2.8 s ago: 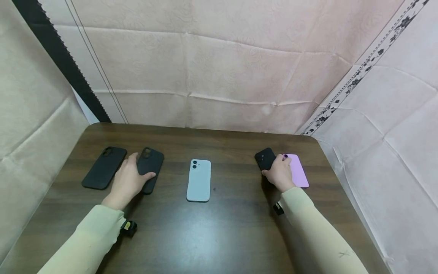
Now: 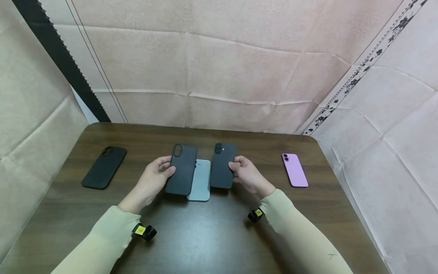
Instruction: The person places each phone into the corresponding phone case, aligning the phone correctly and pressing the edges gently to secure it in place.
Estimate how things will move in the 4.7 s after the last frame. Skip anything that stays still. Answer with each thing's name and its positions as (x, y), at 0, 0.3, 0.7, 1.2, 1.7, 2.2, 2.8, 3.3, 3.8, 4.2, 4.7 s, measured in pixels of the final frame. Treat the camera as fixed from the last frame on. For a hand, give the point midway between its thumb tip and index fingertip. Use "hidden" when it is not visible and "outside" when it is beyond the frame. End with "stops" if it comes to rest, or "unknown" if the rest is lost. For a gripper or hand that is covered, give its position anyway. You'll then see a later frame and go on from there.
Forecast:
black phone case: (181, 170) (186, 170) (191, 170) (193, 170) (198, 170) (200, 170) (201, 171) (202, 172) (202, 172) (204, 174) (204, 176)
black phone: (223, 166) (218, 167) (215, 169) (211, 169) (212, 169) (201, 170) (201, 171) (202, 172) (202, 172) (204, 174) (204, 176)
left hand: (173, 162) (178, 163) (183, 164) (184, 164) (189, 165) (191, 166) (192, 167) (193, 167) (193, 168) (195, 169) (196, 170)
right hand: (228, 163) (223, 164) (219, 166) (213, 166) (208, 166) (206, 165) (207, 167) (207, 168) (207, 168) (211, 162) (212, 164)

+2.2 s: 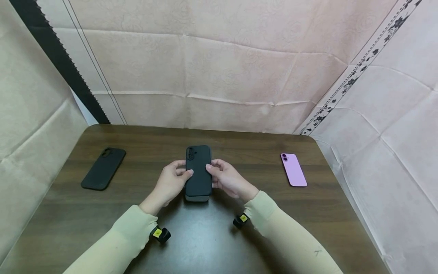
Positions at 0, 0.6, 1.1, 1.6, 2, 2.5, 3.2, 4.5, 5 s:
black phone case: (198, 170) (200, 171) (201, 172) (200, 172) (202, 174) (202, 176) (205, 178) (202, 187) (205, 183)
black phone: (200, 170) (200, 171) (201, 172) (200, 172) (202, 174) (202, 176) (205, 178) (202, 187) (205, 183)
left hand: (189, 166) (191, 167) (192, 168) (192, 168) (193, 169) (195, 171) (199, 174) (192, 166) (196, 169)
right hand: (204, 166) (205, 167) (205, 169) (205, 168) (210, 162) (211, 164) (214, 160) (207, 168) (212, 163)

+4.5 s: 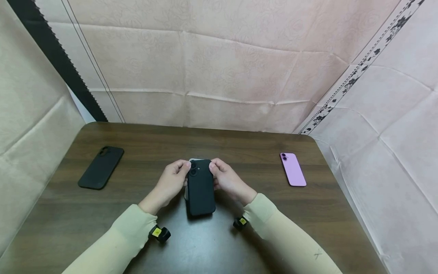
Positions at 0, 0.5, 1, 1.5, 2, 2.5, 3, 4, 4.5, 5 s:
black phone case: (201, 187) (205, 183) (208, 175) (208, 175) (208, 171) (205, 163) (201, 157) stops
black phone: (201, 187) (205, 183) (208, 175) (208, 175) (208, 171) (205, 163) (201, 157) stops
left hand: (191, 165) (195, 168) (200, 177) (198, 177) (198, 181) (196, 175) (192, 169) stops
right hand: (206, 167) (211, 163) (219, 159) (218, 159) (219, 155) (211, 163) (206, 174) stops

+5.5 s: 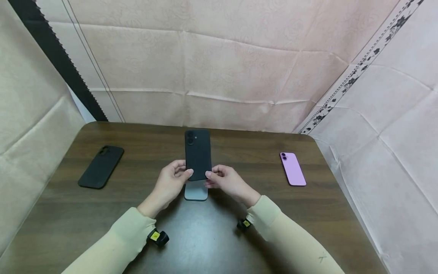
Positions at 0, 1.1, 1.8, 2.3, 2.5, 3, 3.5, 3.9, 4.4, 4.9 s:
black phone case: (198, 155) (196, 155) (197, 156) (199, 158) (204, 162) (206, 159) (207, 159) (207, 162) (203, 168) (201, 171)
black phone: (198, 155) (196, 155) (197, 156) (199, 158) (204, 162) (206, 159) (207, 159) (207, 162) (203, 168) (201, 171)
left hand: (190, 167) (189, 167) (189, 168) (192, 169) (194, 171) (195, 175) (195, 176) (196, 176) (193, 170) (195, 170)
right hand: (205, 176) (204, 174) (205, 176) (207, 162) (209, 159) (213, 157) (214, 157) (213, 160) (210, 163) (207, 166)

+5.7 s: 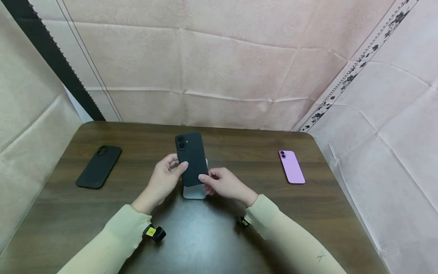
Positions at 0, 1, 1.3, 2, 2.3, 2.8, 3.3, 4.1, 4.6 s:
black phone case: (192, 159) (191, 159) (192, 160) (195, 164) (195, 165) (197, 164) (201, 160) (206, 168) (209, 173)
black phone: (192, 159) (191, 159) (192, 160) (195, 164) (195, 165) (197, 164) (201, 160) (206, 168) (209, 173)
left hand: (185, 160) (185, 160) (186, 161) (188, 165) (189, 166) (191, 169) (194, 175) (197, 183) (197, 171)
right hand: (201, 184) (200, 184) (198, 176) (201, 174) (202, 170) (205, 167) (208, 164) (217, 156) (216, 159)

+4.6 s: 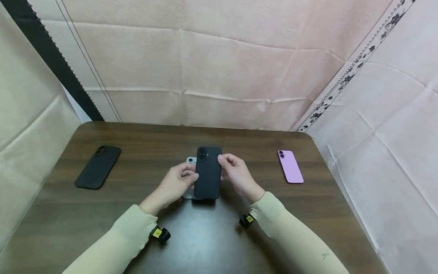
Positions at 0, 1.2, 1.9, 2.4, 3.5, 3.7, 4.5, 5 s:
black phone case: (208, 173) (225, 175) (228, 177) stops
black phone: (208, 173) (225, 175) (228, 177) stops
left hand: (196, 171) (217, 176) (221, 179) (222, 181) unknown
right hand: (215, 159) (232, 167) (232, 175) (229, 176) (229, 174) (229, 174) (245, 166) (275, 162)

